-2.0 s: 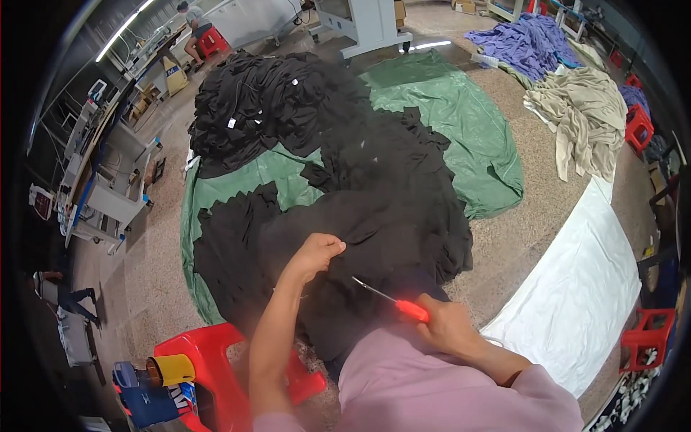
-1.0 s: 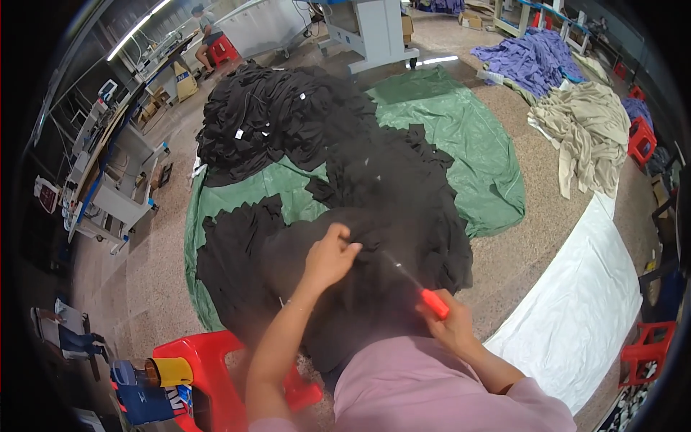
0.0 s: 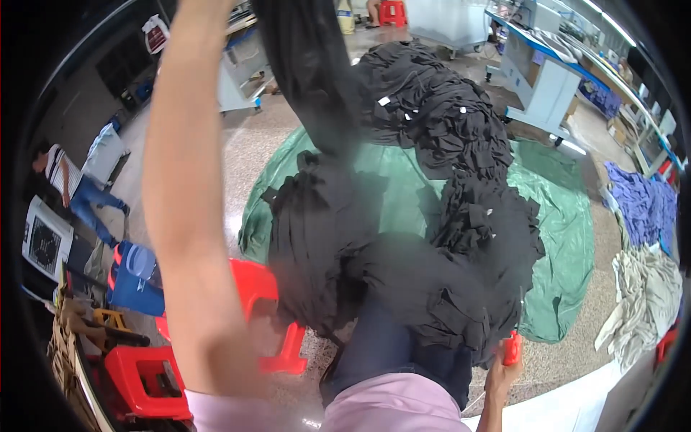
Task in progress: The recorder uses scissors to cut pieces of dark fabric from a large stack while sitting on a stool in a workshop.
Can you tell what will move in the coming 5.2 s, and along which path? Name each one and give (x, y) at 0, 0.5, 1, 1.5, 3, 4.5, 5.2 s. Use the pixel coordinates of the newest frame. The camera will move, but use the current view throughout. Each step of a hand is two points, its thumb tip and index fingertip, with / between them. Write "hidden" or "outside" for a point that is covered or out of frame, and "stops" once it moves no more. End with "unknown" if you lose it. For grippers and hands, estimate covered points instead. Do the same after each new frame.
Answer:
red-handled thread trimmer: (513, 346) (499, 338) (469, 355) (454, 354) (469, 361) (460, 339) (474, 318)
black fabric piece: (313, 76) (340, 220) stops
left hand: outside (297, 283)/(287, 270) (430, 296)/(433, 286) (426, 294)/(429, 291) (448, 303)/(455, 298) (414, 304)/(434, 293) (447, 298)/(450, 293)
right hand: (500, 343)/(503, 340) (489, 340)/(501, 332) (458, 359)/(473, 342) (445, 360)/(458, 353) (463, 366)/(474, 367) (445, 345)/(467, 331) (466, 328)/(475, 317)

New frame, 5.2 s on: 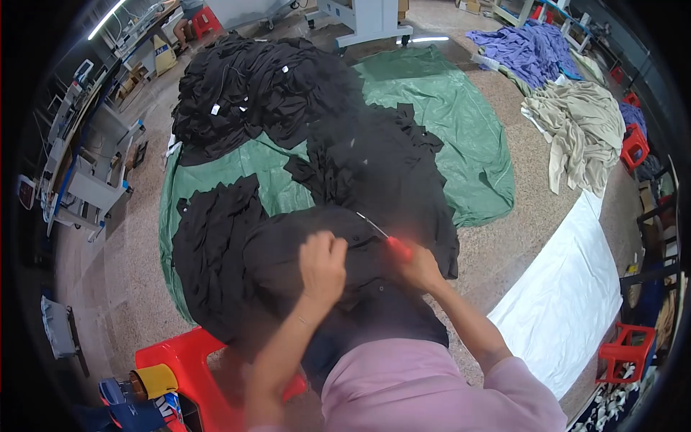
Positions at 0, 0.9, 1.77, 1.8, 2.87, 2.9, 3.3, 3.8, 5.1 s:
red-handled thread trimmer: (397, 246) (424, 301) (481, 273) (484, 273) (451, 253) (449, 254) (426, 261) (408, 267) (386, 317)
black fabric piece: (318, 257) (325, 257) (329, 251) (329, 248) (100, 196) (108, 210) (217, 255) stops
black fabric piece: hidden hidden hidden hidden (326, 248) (326, 248) (326, 248) (340, 252) (330, 278)
left hand: (347, 251)/(345, 245) (397, 291)/(394, 266) (389, 234)/(384, 234) (365, 211)/(363, 214) (44, 207)/(39, 208) (65, 236)/(58, 238) (273, 310)/(257, 302) (296, 286)/(299, 271) (309, 285)/(308, 276)
right hand: (396, 261)/(398, 245) (421, 313)/(445, 305) (463, 275)/(470, 273) (467, 274)/(474, 273) (435, 254)/(442, 251) (434, 256)/(441, 252) (411, 282)/(423, 250) (392, 281)/(400, 249) (376, 327)/(391, 316)

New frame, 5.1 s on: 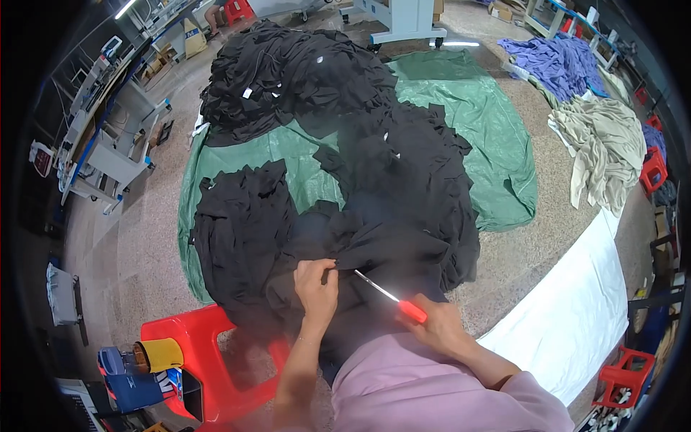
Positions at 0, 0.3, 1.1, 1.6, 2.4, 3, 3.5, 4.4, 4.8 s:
red-handled thread trimmer: (407, 309) (398, 306) (432, 278) (418, 311) (417, 307) (446, 290) (348, 279) (510, 231) (460, 238)
black fabric piece: (356, 265) (354, 263) (341, 264) (354, 263) (347, 264) (320, 268) (305, 281) (380, 281) (361, 260)
left hand: (333, 271)/(333, 262) (333, 270)/(331, 267) (358, 278)/(358, 276) (351, 254)/(356, 265) (349, 251)/(351, 265) (358, 287)/(349, 273) (306, 312)/(291, 296) (352, 278)/(355, 261) (364, 274)/(368, 262)
right hand: (397, 318)/(412, 309) (388, 314)/(406, 308) (432, 280)/(421, 270) (416, 323)/(422, 305) (416, 317)/(425, 305) (432, 299)/(441, 282) (353, 286)/(349, 261) (490, 251)/(491, 232) (441, 247)/(444, 236)

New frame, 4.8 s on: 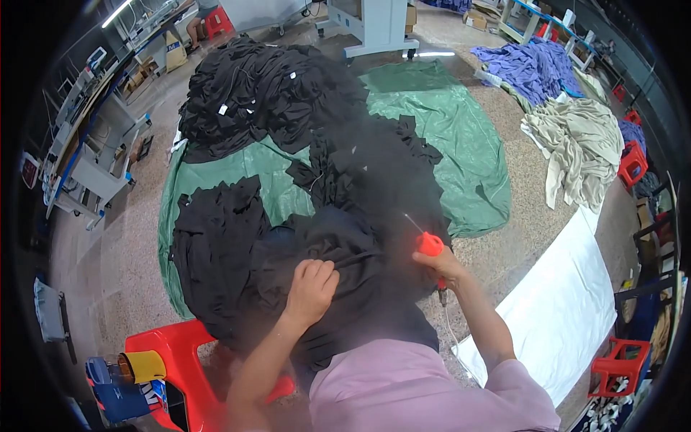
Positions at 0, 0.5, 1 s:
red-handled thread trimmer: (430, 245) (418, 290) (415, 294)
black fabric piece: (329, 270) (319, 277) (318, 279)
left hand: (334, 284)/(337, 272) (383, 286)/(368, 252) (381, 286)/(366, 255)
right hand: (411, 255)/(415, 244) (415, 297)/(427, 283) (412, 303)/(429, 299)

